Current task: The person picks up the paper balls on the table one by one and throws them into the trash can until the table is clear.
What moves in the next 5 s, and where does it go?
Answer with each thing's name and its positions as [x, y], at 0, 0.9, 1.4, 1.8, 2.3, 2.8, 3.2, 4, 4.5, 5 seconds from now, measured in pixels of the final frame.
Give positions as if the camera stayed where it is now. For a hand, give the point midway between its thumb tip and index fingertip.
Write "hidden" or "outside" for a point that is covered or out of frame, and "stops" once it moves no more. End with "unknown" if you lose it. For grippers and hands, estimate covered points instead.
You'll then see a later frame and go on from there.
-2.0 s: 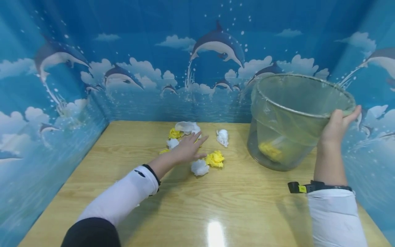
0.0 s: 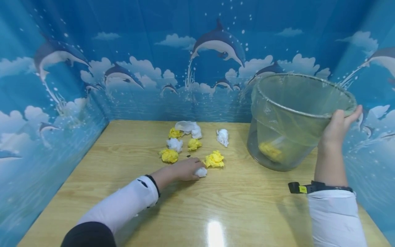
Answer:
white crumpled paper ball: [201, 172] [200, 171] [200, 169] [201, 163] [205, 154] [214, 134] [223, 118] [239, 101] [258, 93] [281, 90]
left hand: [202, 173] [202, 173] [201, 171] [202, 164] [207, 154] [217, 134] [226, 119] [243, 101] [262, 92] [285, 91]

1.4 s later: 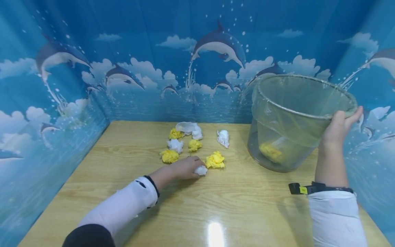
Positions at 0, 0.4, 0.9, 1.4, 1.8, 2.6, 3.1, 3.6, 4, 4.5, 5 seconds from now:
white crumpled paper ball: [201, 169] [201, 164] [206, 154] [215, 135] [224, 119] [240, 102] [259, 94] [281, 91] [296, 88] [296, 93] [295, 96]
left hand: [202, 172] [202, 164] [207, 154] [218, 135] [226, 120] [244, 102] [262, 93] [285, 92] [300, 88] [300, 93] [299, 95]

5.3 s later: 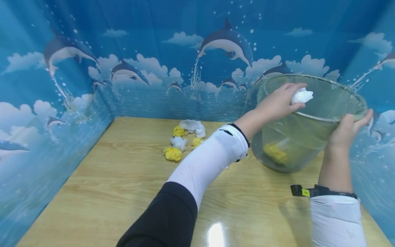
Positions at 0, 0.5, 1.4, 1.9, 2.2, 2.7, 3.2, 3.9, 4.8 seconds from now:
white crumpled paper ball: [302, 96] [273, 148] stops
left hand: [307, 95] [309, 94] [289, 91] [258, 91] [222, 90] [183, 104] [168, 128] [175, 149] [178, 163]

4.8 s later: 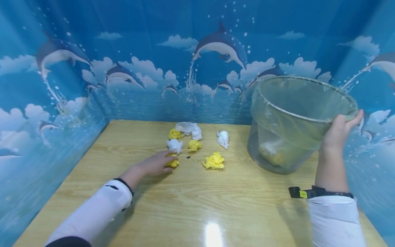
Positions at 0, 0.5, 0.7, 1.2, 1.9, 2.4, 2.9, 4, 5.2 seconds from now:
yellow crumpled paper ball: [172, 162] [172, 164] [171, 165] [171, 166] [171, 166] [171, 165] [171, 165] [173, 159] [193, 135]
left hand: [174, 165] [176, 167] [176, 168] [174, 168] [174, 169] [174, 169] [174, 169] [176, 161] [198, 136]

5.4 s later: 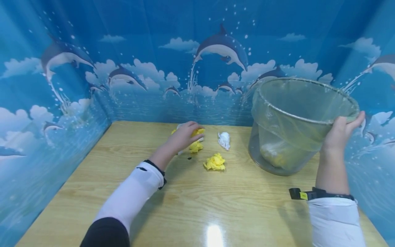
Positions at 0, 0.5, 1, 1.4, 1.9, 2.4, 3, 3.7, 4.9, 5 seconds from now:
yellow crumpled paper ball: [198, 132] [212, 122] [231, 108] [252, 97] [280, 93] [290, 95] [288, 97] [267, 142] stops
left hand: [204, 132] [218, 122] [239, 107] [261, 96] [288, 92] [297, 95] [296, 98] [301, 94] [239, 92] [229, 91]

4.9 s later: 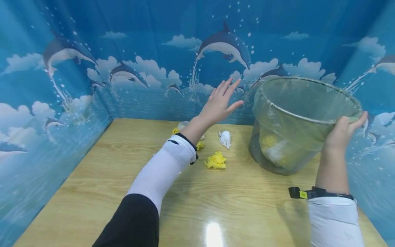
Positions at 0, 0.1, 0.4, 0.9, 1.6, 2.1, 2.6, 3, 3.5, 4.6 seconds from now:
white crumpled paper ball: [178, 145] [178, 145] [178, 145] [178, 145] [178, 145] [178, 145] [180, 146] [182, 148] [183, 152] [183, 153]
left hand: [242, 90] [231, 90] [210, 92] [192, 114] [181, 132] [181, 141] [182, 146] [183, 149] [184, 153] [184, 154]

